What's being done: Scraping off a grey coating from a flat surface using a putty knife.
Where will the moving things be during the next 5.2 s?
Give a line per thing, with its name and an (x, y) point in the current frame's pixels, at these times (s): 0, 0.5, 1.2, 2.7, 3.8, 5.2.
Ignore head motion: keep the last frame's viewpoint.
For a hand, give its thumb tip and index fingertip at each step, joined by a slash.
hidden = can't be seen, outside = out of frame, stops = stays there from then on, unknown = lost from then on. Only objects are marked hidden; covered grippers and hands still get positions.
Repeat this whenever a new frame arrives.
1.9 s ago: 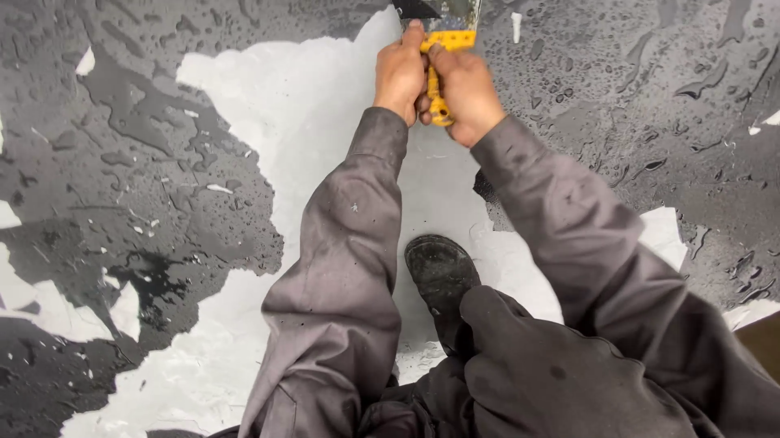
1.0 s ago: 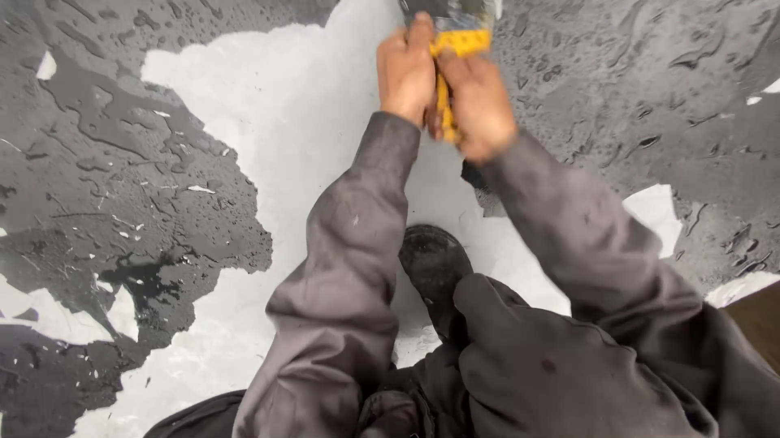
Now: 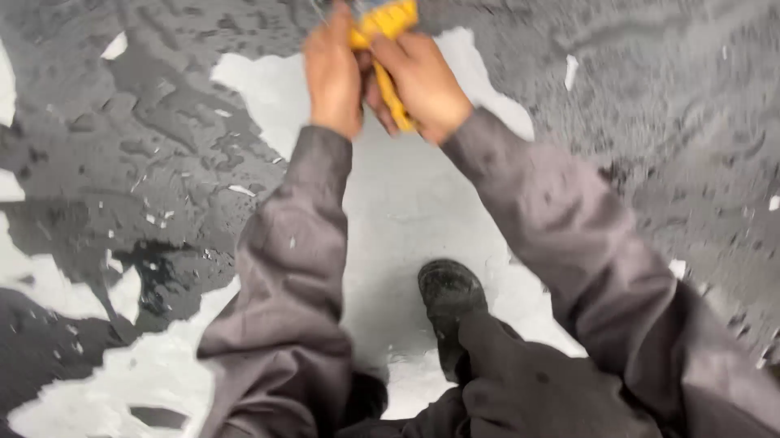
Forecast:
putty knife with yellow handle: (375, 22) (348, 170) (283, 294) outside outside outside
left hand: (341, 3)/(366, 44) (159, 258)/(160, 244) (181, 307)/(162, 243) (187, 280)/(197, 253) (219, 267)/(235, 243) (224, 318)/(245, 286)
right hand: (381, 36)/(367, 67) (365, 215)/(368, 213) (313, 346)/(317, 311) outside outside outside

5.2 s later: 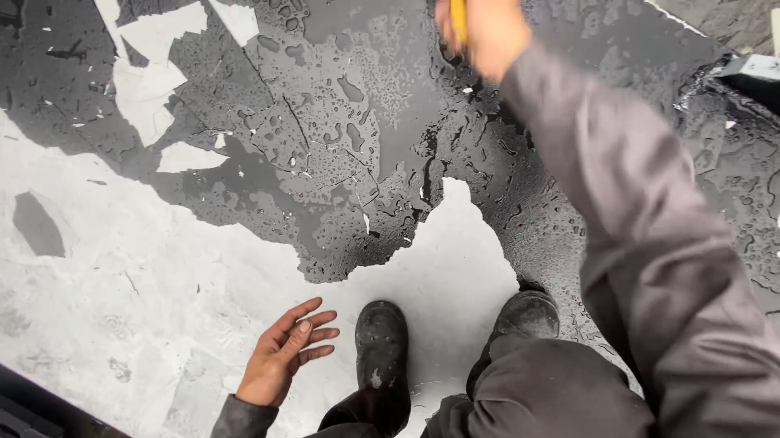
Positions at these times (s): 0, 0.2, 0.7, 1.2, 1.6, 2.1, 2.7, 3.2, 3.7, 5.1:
putty knife with yellow handle: (458, 12) (458, 120) outside (486, 213) (547, 329) (488, 304) (465, 241) (473, 217) (300, 215) (336, 215)
left hand: (303, 323)/(319, 303) (314, 311)/(329, 292) (337, 307)/(350, 290) (376, 303)/(390, 292) (476, 355)/(491, 349) (465, 330)/(475, 333) (455, 267)/(468, 274) (452, 275)/(464, 277) (456, 321)/(464, 328) (407, 303)/(420, 300)
right hand: outside/(446, 1) (453, 136)/(449, 133) (487, 11)/(479, 16) (497, 238)/(488, 243) (552, 373)/(545, 378) (497, 339)/(492, 338) (479, 248)/(479, 262) (487, 219)/(492, 226) (311, 227)/(315, 241) (361, 233)/(366, 236)

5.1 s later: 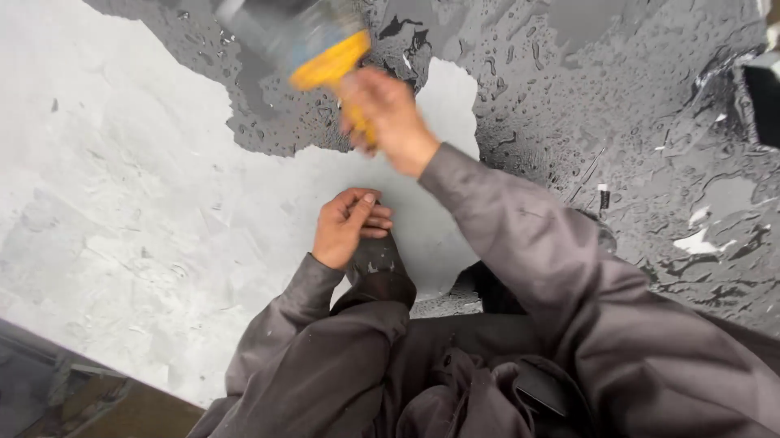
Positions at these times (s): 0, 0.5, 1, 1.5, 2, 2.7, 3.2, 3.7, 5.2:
putty knife with yellow handle: (324, 56) (466, 149) (452, 125) (466, 141) (481, 156) (459, 166) (461, 155) (442, 169) (466, 93)
left hand: (374, 200)/(385, 201) (412, 187)/(419, 187) (422, 181)/(432, 176) (380, 185)/(395, 179) (442, 188)/(448, 178) (428, 142)/(444, 147) (425, 125)/(440, 137) (418, 123)/(418, 146) (432, 74)/(448, 91)
right hand: (353, 95)/(355, 102) (477, 165)/(470, 181) (461, 135)/(458, 155) unknown

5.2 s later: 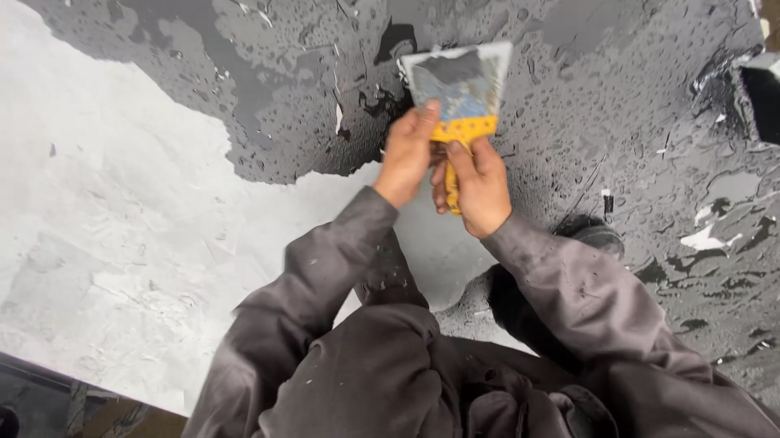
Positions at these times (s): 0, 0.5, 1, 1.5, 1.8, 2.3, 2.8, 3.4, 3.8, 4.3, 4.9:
putty knife with yellow handle: (462, 120) (476, 133) (444, 159) (428, 141) (417, 58) (429, 186) (441, 137) (461, 127) (483, 100) (432, 191) (451, 186)
left hand: (427, 104)/(443, 117) (443, 107)/(456, 125) (418, 150)/(430, 151) (404, 125)/(408, 138) (386, 42)/(392, 66) (425, 180)/(428, 186) (435, 133)/(438, 139) (454, 118)/(455, 116) (460, 81)/(463, 72) (426, 188)/(425, 190) (450, 179)/(452, 188)
right hand: (452, 145)/(443, 147) (461, 145)/(452, 147) (453, 172)/(446, 189) (428, 156)/(419, 175) (423, 74)/(415, 100) (436, 200)/(424, 213) (447, 153)/(436, 173) (471, 137)/(465, 162) (489, 118)/(481, 138) (441, 206)/(426, 218) (456, 204)/(442, 219)

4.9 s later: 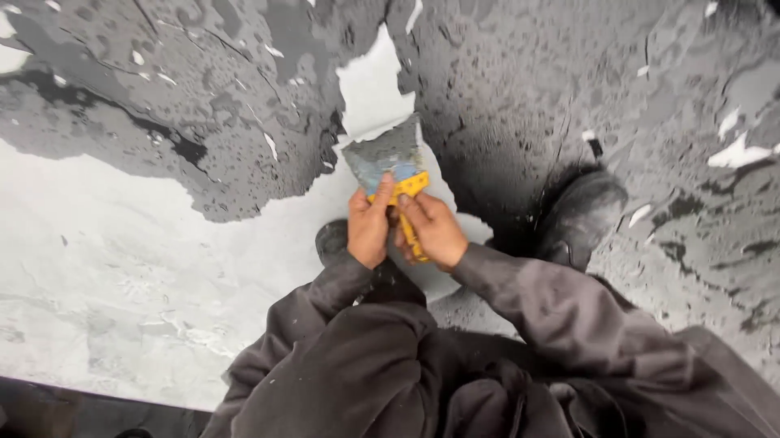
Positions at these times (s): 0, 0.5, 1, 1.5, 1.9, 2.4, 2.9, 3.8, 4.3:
putty knife with yellow handle: (395, 180) (384, 130) (371, 182) (409, 135) (418, 131) (370, 67) (389, 179) (419, 170) (400, 172)
left hand: (387, 174)/(397, 181) (374, 115)/(378, 125) (365, 171)/(372, 177) (392, 121)/(396, 138) (380, 147)/(402, 146) (338, 61)/(351, 68) (354, 137)/(304, 80) outside (294, 83)/(300, 79)
right hand: (405, 197)/(396, 214) (390, 142)/(384, 162) (379, 196)/(371, 214) (411, 147)/(402, 168) (418, 153)/(413, 161) (367, 104)/(363, 116) (394, 216)/(392, 208) (419, 204)/(413, 192) (408, 204)/(405, 192)

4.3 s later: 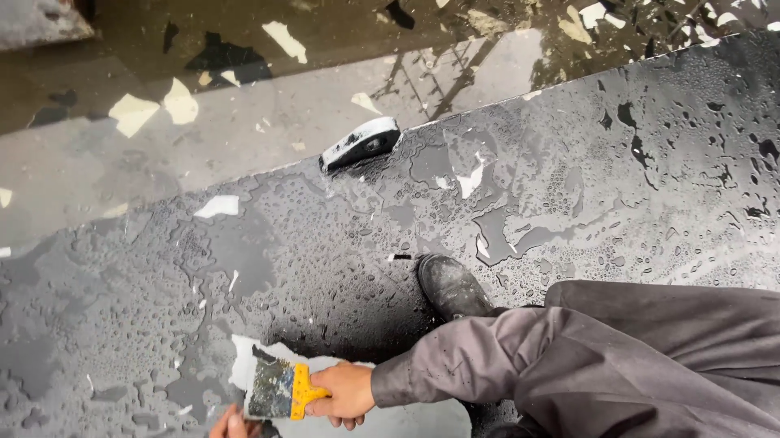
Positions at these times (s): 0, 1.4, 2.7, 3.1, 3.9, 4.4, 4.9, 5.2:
putty knife with yellow handle: (292, 391) (310, 414) (315, 411) (300, 338) (298, 323) (302, 389) (312, 394) (304, 378)
left hand: (233, 404)/(238, 395) (305, 411)/(320, 415) (313, 406)/(327, 414) (294, 335)/(314, 349) (297, 324)/(318, 334) (299, 379)/(313, 388) (313, 389)/(330, 396) (299, 373)/(315, 385)
right hand: (311, 404)/(314, 396) (323, 417)/(326, 437) (328, 416)/(332, 437) (313, 340)/(323, 362) (321, 351)/(322, 368) (315, 389)/(317, 411) (325, 400)/(331, 418) (318, 384)/(323, 403)

